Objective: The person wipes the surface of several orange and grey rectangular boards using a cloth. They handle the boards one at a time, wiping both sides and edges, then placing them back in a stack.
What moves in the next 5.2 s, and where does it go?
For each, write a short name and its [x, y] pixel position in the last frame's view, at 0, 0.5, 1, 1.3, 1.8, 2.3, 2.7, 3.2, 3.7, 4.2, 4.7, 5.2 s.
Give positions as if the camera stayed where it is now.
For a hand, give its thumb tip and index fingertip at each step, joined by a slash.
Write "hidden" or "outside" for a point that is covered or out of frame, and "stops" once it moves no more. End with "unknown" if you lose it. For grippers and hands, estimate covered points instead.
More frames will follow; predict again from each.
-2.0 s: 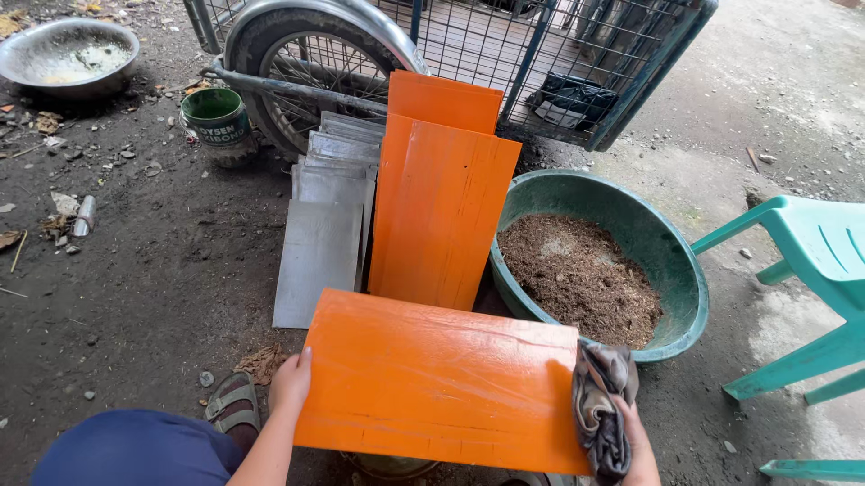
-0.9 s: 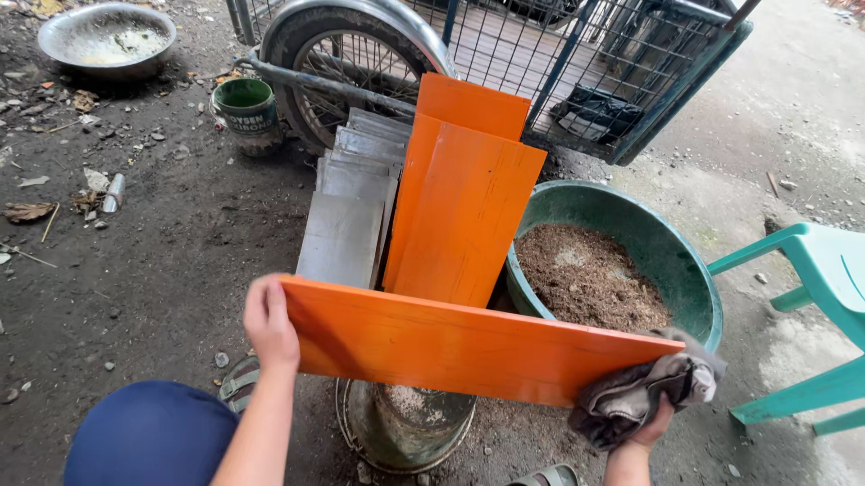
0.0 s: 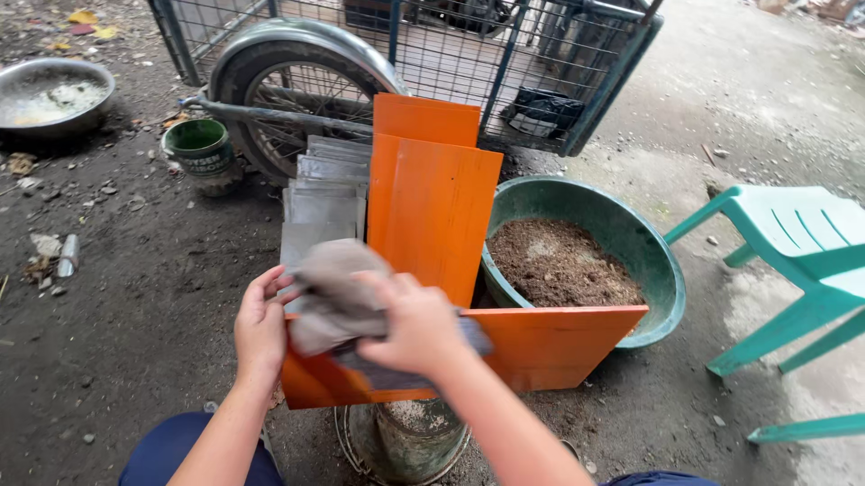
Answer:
orange rectangular board: [459, 354] [454, 360] [437, 360] [444, 354] [442, 362] [440, 360] [438, 360] [426, 370] [415, 358] [428, 362] [436, 365] [521, 284]
grey crumpled cloth: [354, 308] [413, 332] [565, 321] [390, 313] [526, 325] [470, 322] [421, 327] [625, 327] [574, 370] [610, 337] [609, 338] [789, 160]
left hand: [268, 299]/[278, 273] [271, 319]/[273, 277] [276, 311]/[287, 277] [273, 304]/[289, 283] [270, 325]/[284, 293] [265, 316]/[283, 292] [256, 321]/[271, 296] [247, 329]/[265, 302] [224, 320]/[241, 297] [220, 336]/[228, 308] [214, 349]/[233, 357] [318, 353]/[340, 342]
right hand: [372, 344]/[366, 274] [444, 361]/[433, 297] [576, 324]/[579, 275] [403, 327]/[394, 272] [541, 335]/[537, 279] [480, 326]/[476, 278] [443, 346]/[433, 287] [636, 331]/[653, 286] [583, 359]/[599, 331] [620, 339]/[624, 312] [631, 329]/[643, 306] [769, 174]/[839, 93]

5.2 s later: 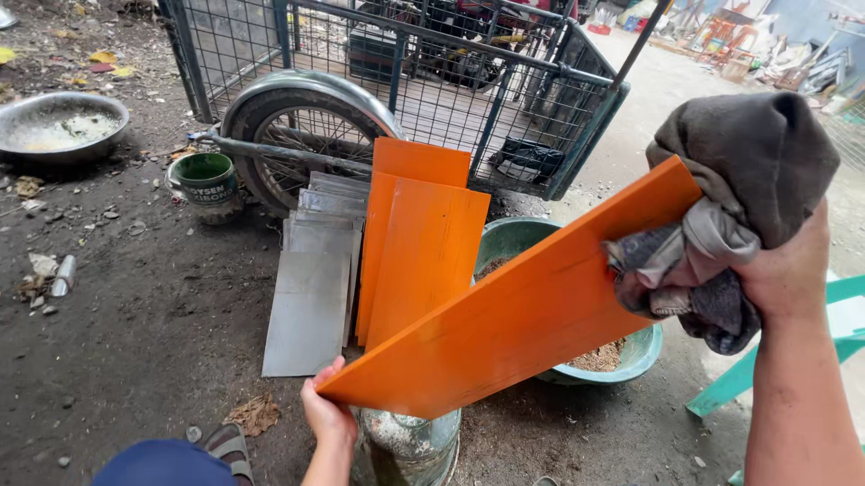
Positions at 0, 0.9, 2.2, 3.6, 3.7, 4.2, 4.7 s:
orange rectangular board: [507, 313] [517, 305] [520, 278] [246, 312] [250, 306] [374, 240] [428, 247]
grey crumpled cloth: [723, 209] [533, 192] [525, 413] [440, 427] [442, 434] [489, 465] [489, 465]
left hand: [309, 381]/[331, 371] [449, 229]/[437, 201] [442, 201]/[437, 195] outside outside/[3, 319] [186, 253]/[196, 234] [352, 184]/[358, 176]
right hand: [708, 219]/[756, 158] [539, 196]/[576, 119] [541, 371]/[549, 353] [420, 440]/[453, 397] [433, 415]/[466, 374] [472, 295]/[476, 271] [469, 281]/[470, 268]

